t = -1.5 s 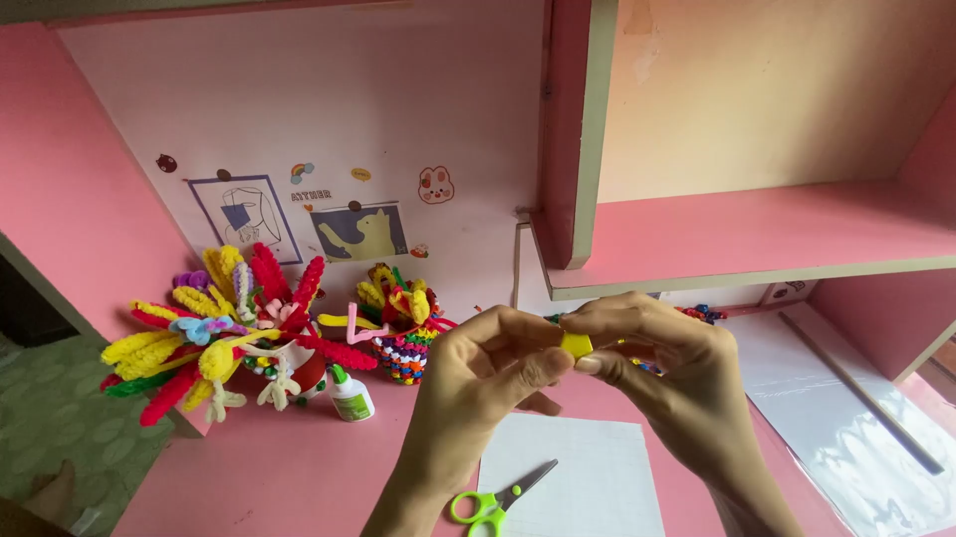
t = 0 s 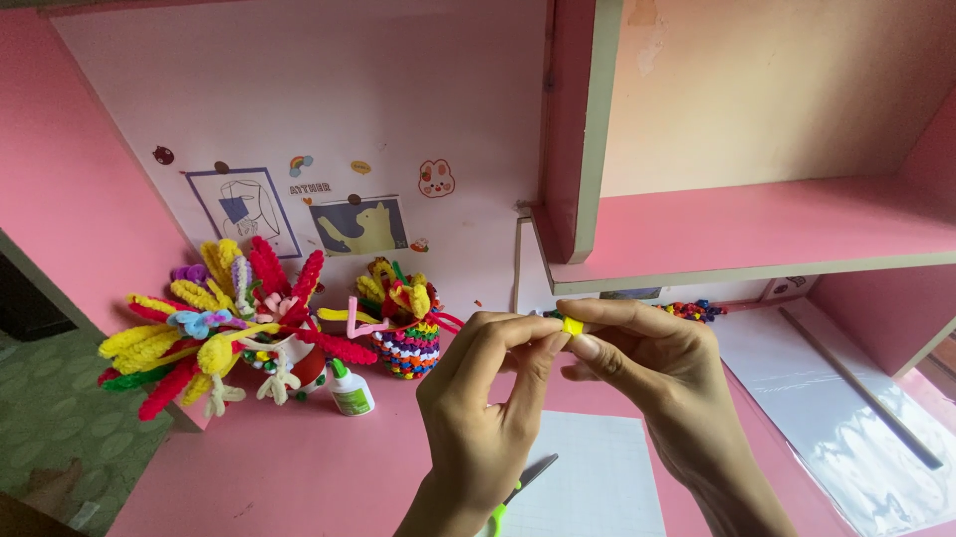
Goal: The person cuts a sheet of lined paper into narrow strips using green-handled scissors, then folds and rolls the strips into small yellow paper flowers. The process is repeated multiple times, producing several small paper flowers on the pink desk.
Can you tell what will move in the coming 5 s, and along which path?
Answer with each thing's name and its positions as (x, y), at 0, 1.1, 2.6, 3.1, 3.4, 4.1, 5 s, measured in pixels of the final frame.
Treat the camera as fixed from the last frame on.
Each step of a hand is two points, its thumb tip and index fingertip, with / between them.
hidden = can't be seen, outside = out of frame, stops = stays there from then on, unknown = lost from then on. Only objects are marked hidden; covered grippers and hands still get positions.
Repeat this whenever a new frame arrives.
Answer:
small yellow folded paper star: (572, 327) (579, 325) (583, 336) (585, 332) (585, 334) (630, 349) hidden
left hand: (548, 337)/(556, 331) (557, 338)/(561, 332) (565, 344)/(569, 347) (561, 344)/(565, 344) (560, 343)/(567, 342) (568, 364)/(574, 375) (503, 480)/(498, 488)
right hand: (574, 344)/(561, 309) (589, 341)/(571, 313) (592, 350)/(576, 323) (583, 348)/(580, 324) (587, 354)/(580, 324) (626, 361)/(622, 349) (616, 458)/(646, 434)

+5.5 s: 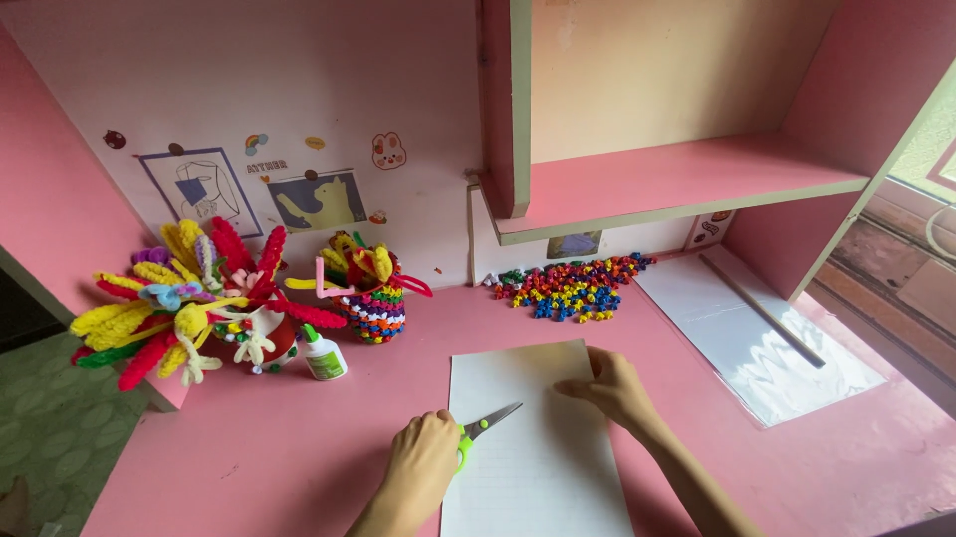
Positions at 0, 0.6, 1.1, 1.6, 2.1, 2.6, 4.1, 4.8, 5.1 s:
green-handled scissors: (475, 428) (428, 405) (444, 410) (447, 411) (448, 412) (454, 414) (468, 417) (474, 421) (475, 421)
sheet of lined paper: (530, 445) (607, 444) (623, 455) (623, 453) (623, 448) (625, 437) (599, 445) stops
left hand: (446, 438)/(443, 443) (422, 441)/(415, 427) (430, 444)/(421, 419) (432, 444)/(425, 421) (417, 440)/(422, 457) (431, 435)/(405, 459) (454, 450)/(440, 438) (444, 448)/(426, 461) (442, 441)/(424, 457)
right hand: (558, 388)/(557, 368) (617, 349)/(602, 345) (626, 354)/(616, 358) (624, 356)/(610, 355) (623, 352)/(612, 356) (624, 345)/(616, 359) (600, 355)/(596, 377) (588, 366)/(581, 381) (589, 363)/(584, 380)

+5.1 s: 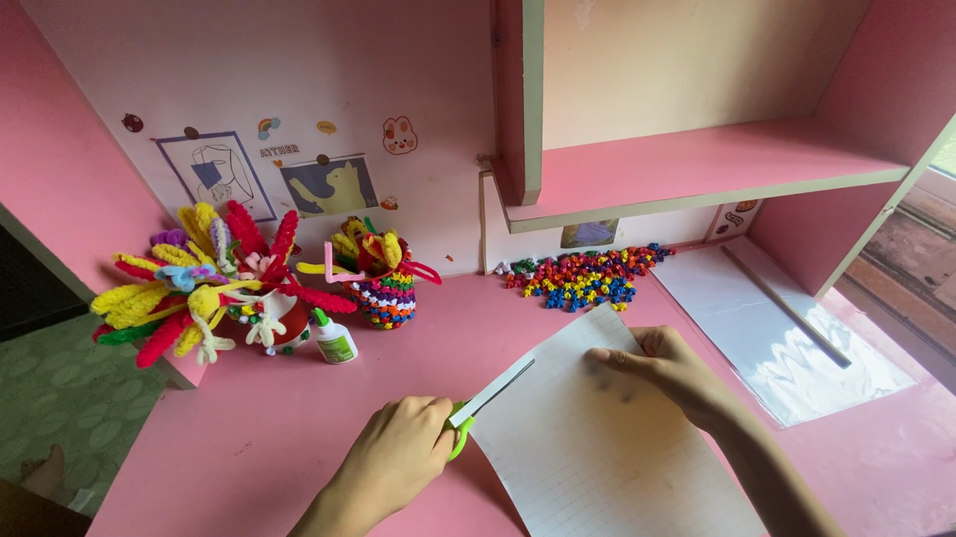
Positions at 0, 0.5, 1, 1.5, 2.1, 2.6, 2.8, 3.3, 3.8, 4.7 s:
green-handled scissors: (476, 409) (486, 403) (488, 400) (489, 405) (491, 399) (493, 404) (498, 400) (501, 396) (502, 395) (528, 450)
sheet of lined paper: (600, 440) (587, 449) (584, 448) (581, 451) (569, 457) (566, 456) (558, 463) (558, 464) (545, 347) (545, 347)
narrow yellow paper strip: hidden hidden hidden hidden hidden hidden hidden hidden (490, 391) (590, 306)
left hand: (442, 428)/(424, 443) (466, 440)/(439, 447) (462, 428)/(433, 448) (472, 442)/(445, 447) (467, 430)/(440, 445) (466, 438)/(449, 443) (478, 435)/(457, 445) (480, 423)/(456, 444) (479, 421)/(456, 441) (479, 447)/(499, 446)
right hand: (593, 355)/(588, 371) (573, 368)/(572, 389) (574, 368)/(568, 386) (564, 370)/(560, 381) (550, 381)/(550, 392) (549, 380)/(551, 396) (537, 391)/(538, 409) (534, 393)/(559, 415) (555, 354)/(567, 322) (584, 303)/(595, 300)

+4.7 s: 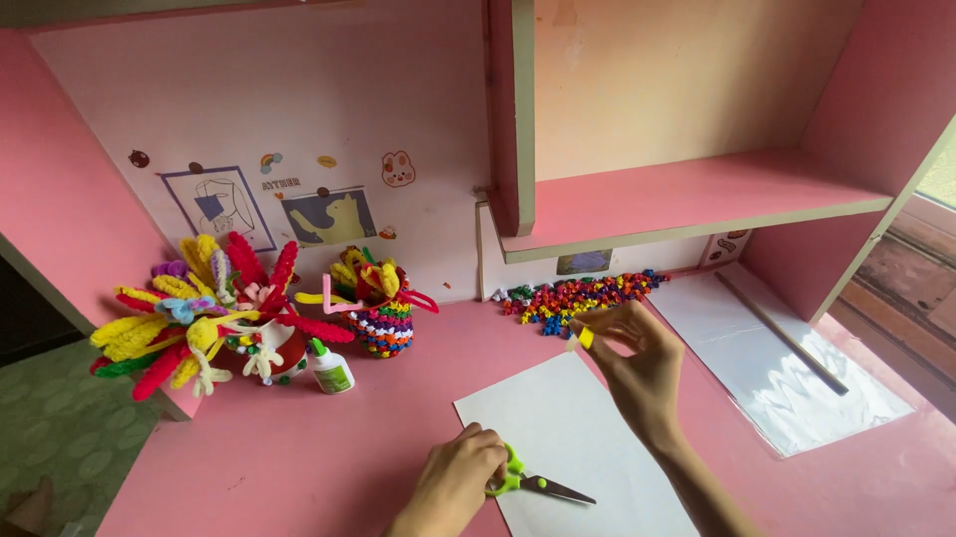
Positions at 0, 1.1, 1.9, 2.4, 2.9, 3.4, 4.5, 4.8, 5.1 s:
green-handled scissors: (526, 482) (488, 413) stops
narrow yellow paper strip: (584, 337) (550, 260) (523, 246) (527, 230) (521, 237) (515, 246) (522, 247) (521, 242) (531, 240)
left hand: (476, 479)/(497, 477) (529, 257)/(535, 263) (506, 245)/(488, 224) (514, 240)/(516, 226) (506, 241)/(516, 236) (504, 251)/(504, 264) (505, 239)/(519, 244) (511, 255)/(533, 238) (515, 240)/(522, 241)
right hand: (578, 334)/(588, 331) (545, 261)/(528, 258) (535, 240)/(512, 267) (533, 239)/(514, 253) (528, 250)/(534, 255) (522, 259)/(525, 273) (537, 253)/(545, 270) (551, 246)/(550, 268) (540, 252)/(550, 276)

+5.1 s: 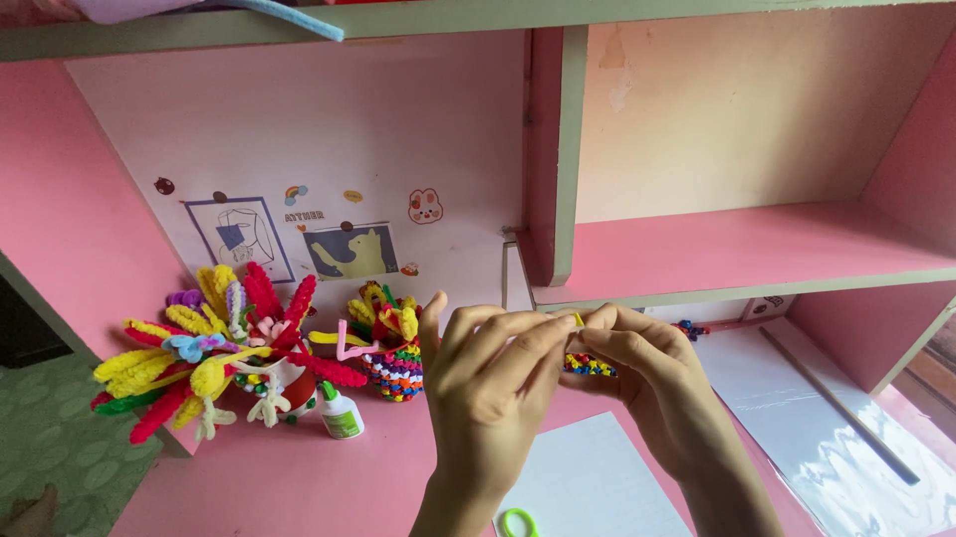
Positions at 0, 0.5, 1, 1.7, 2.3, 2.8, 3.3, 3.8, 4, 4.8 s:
narrow yellow paper strip: (578, 321) (563, 330) (555, 330) (566, 330) (540, 326) (554, 326) (541, 324) (551, 329) stops
left hand: (560, 322)/(570, 327) (549, 332)/(562, 323) (545, 331)/(556, 331) (553, 348)/(561, 308) (550, 326)/(573, 345) (565, 326)/(577, 338) (547, 320)/(567, 335) (566, 336)/(571, 347) (565, 338)/(574, 341) (546, 324)/(566, 334)
right hand: (587, 333)/(598, 362) (567, 335)/(561, 330) (573, 342)/(554, 344) (575, 345)/(574, 325) (580, 344)/(567, 343) (577, 343)/(572, 321) (577, 334)/(573, 334) (580, 337)/(568, 335) (578, 337)/(561, 334) (582, 334)/(564, 325)

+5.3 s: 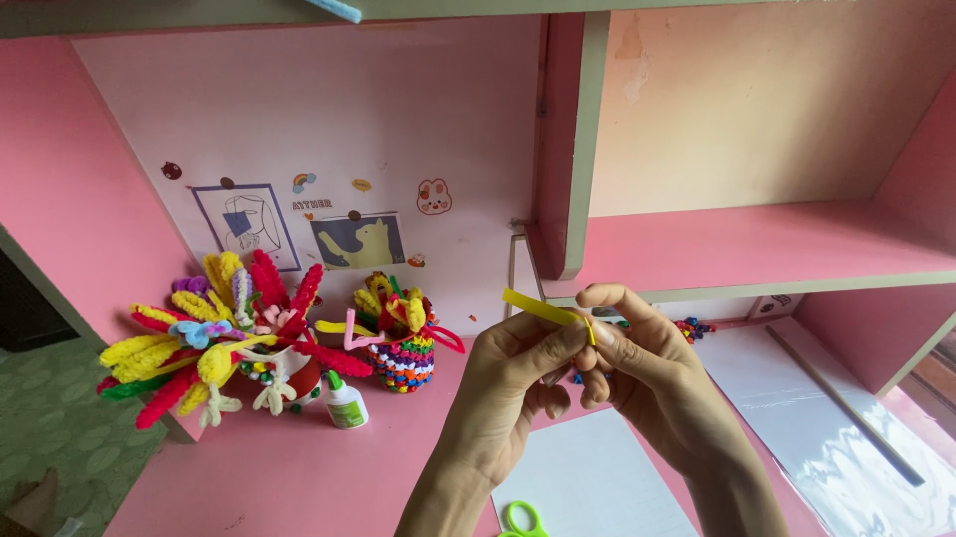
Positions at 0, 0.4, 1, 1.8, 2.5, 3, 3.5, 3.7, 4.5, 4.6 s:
left hand: (582, 326)/(594, 331) (575, 316)/(584, 323) (585, 331)/(591, 338) (563, 319)/(582, 318) (589, 332)/(590, 342) (568, 317)/(582, 318) (579, 327)/(588, 328) (581, 331)/(593, 331) (564, 319)/(578, 328) (565, 317)/(577, 332)
right hand: (595, 332)/(581, 311) (591, 324)/(584, 323) (601, 325)/(588, 329) (600, 326)/(573, 311) (599, 330)/(577, 308) (593, 321)/(583, 321) (599, 321)/(591, 330) (601, 326)/(577, 321) (598, 323)/(583, 316) (598, 321)/(584, 316)

